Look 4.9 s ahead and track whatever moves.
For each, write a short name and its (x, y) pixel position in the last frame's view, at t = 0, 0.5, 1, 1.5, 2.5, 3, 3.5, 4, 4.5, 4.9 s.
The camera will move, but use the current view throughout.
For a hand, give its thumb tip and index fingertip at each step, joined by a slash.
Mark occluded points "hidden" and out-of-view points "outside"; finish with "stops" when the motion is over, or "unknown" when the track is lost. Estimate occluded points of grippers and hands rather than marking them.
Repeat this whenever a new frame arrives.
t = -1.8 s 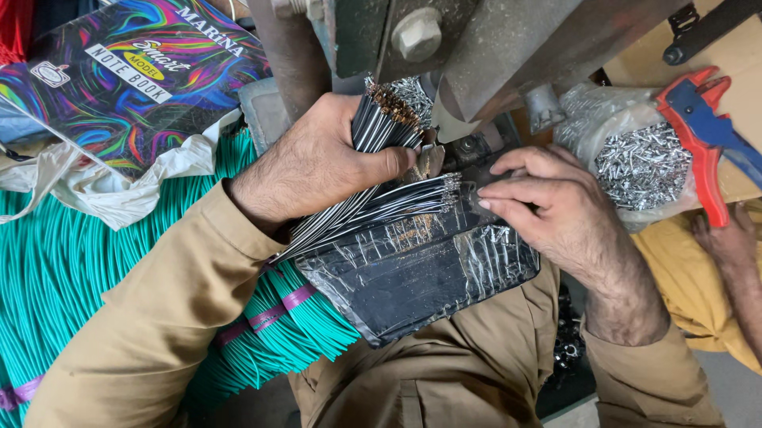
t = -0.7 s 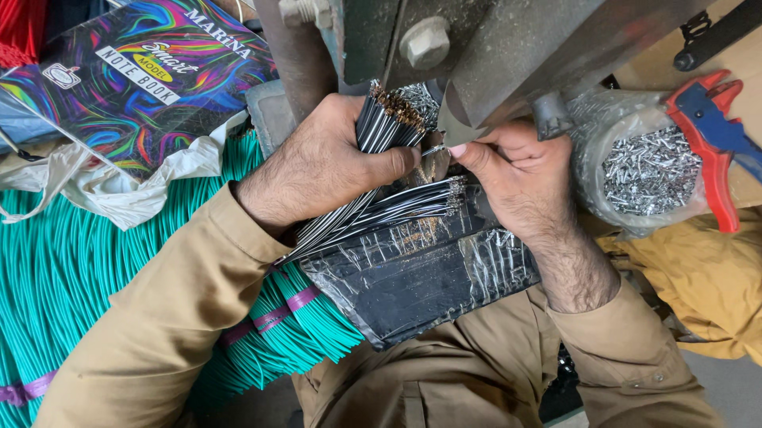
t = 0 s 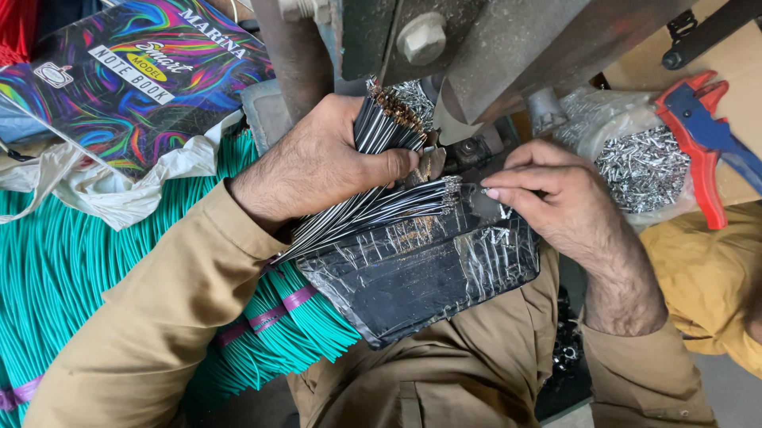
left hand: (414, 167)/(417, 156) (411, 160)/(406, 159) (409, 157)/(403, 154) (413, 160)/(409, 158) (417, 168)/(416, 157) (411, 161)/(403, 163) (410, 163)/(409, 154) (419, 172)/(424, 163) (409, 161)/(403, 161) (408, 158)/(410, 146)
right hand: (497, 188)/(490, 176) (461, 145)/(460, 142) (450, 152)/(452, 144) (498, 220)/(499, 194) (521, 163)/(516, 150) (456, 148)/(455, 139) (455, 159)/(453, 147) (503, 170)/(501, 163) (459, 146)/(457, 140) (450, 145)/(449, 140)

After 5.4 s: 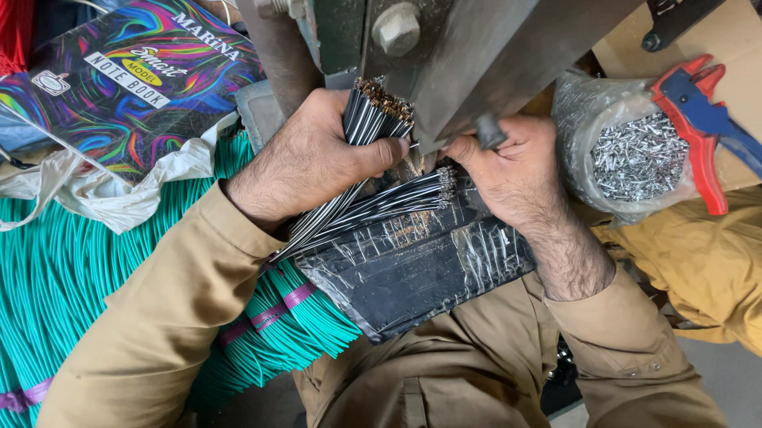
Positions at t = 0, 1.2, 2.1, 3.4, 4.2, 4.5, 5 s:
bundle of black-and-white striped wires: (367, 126) (374, 125) (372, 125) (374, 127) (375, 127) (381, 130) (385, 137)
left hand: (403, 150)/(395, 148) (408, 151)/(406, 149) (411, 150)/(407, 155) (404, 153)/(403, 146) (417, 156)/(412, 150) (419, 167)/(419, 144) (417, 179)/(418, 145)
right hand: (447, 143)/(448, 137) (459, 141)/(457, 133) (510, 196)/(496, 184) (449, 142)/(449, 133) (498, 192)/(496, 179) (493, 146)/(494, 136) (463, 136)/(468, 136)

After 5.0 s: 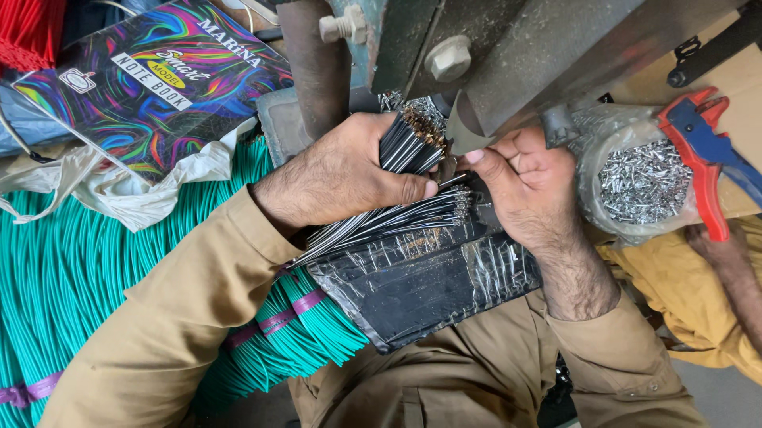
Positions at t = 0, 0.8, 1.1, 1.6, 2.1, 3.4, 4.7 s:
bundle of black-and-white striped wires: (401, 151) (389, 140) (388, 140) (390, 141) (393, 142) (383, 143) (391, 140)
left hand: (431, 193)/(432, 160) (410, 171)/(421, 159) (419, 168)/(417, 161) (429, 172)/(424, 176) (426, 171)/(423, 167) (419, 164)/(413, 159) (423, 166)/(421, 164)
right hand: (474, 153)/(480, 153) (461, 158)/(464, 156) (469, 171)/(466, 161) (494, 192)/(488, 176) (492, 204)/(492, 191) (453, 158)/(451, 154) (472, 151)/(471, 145)

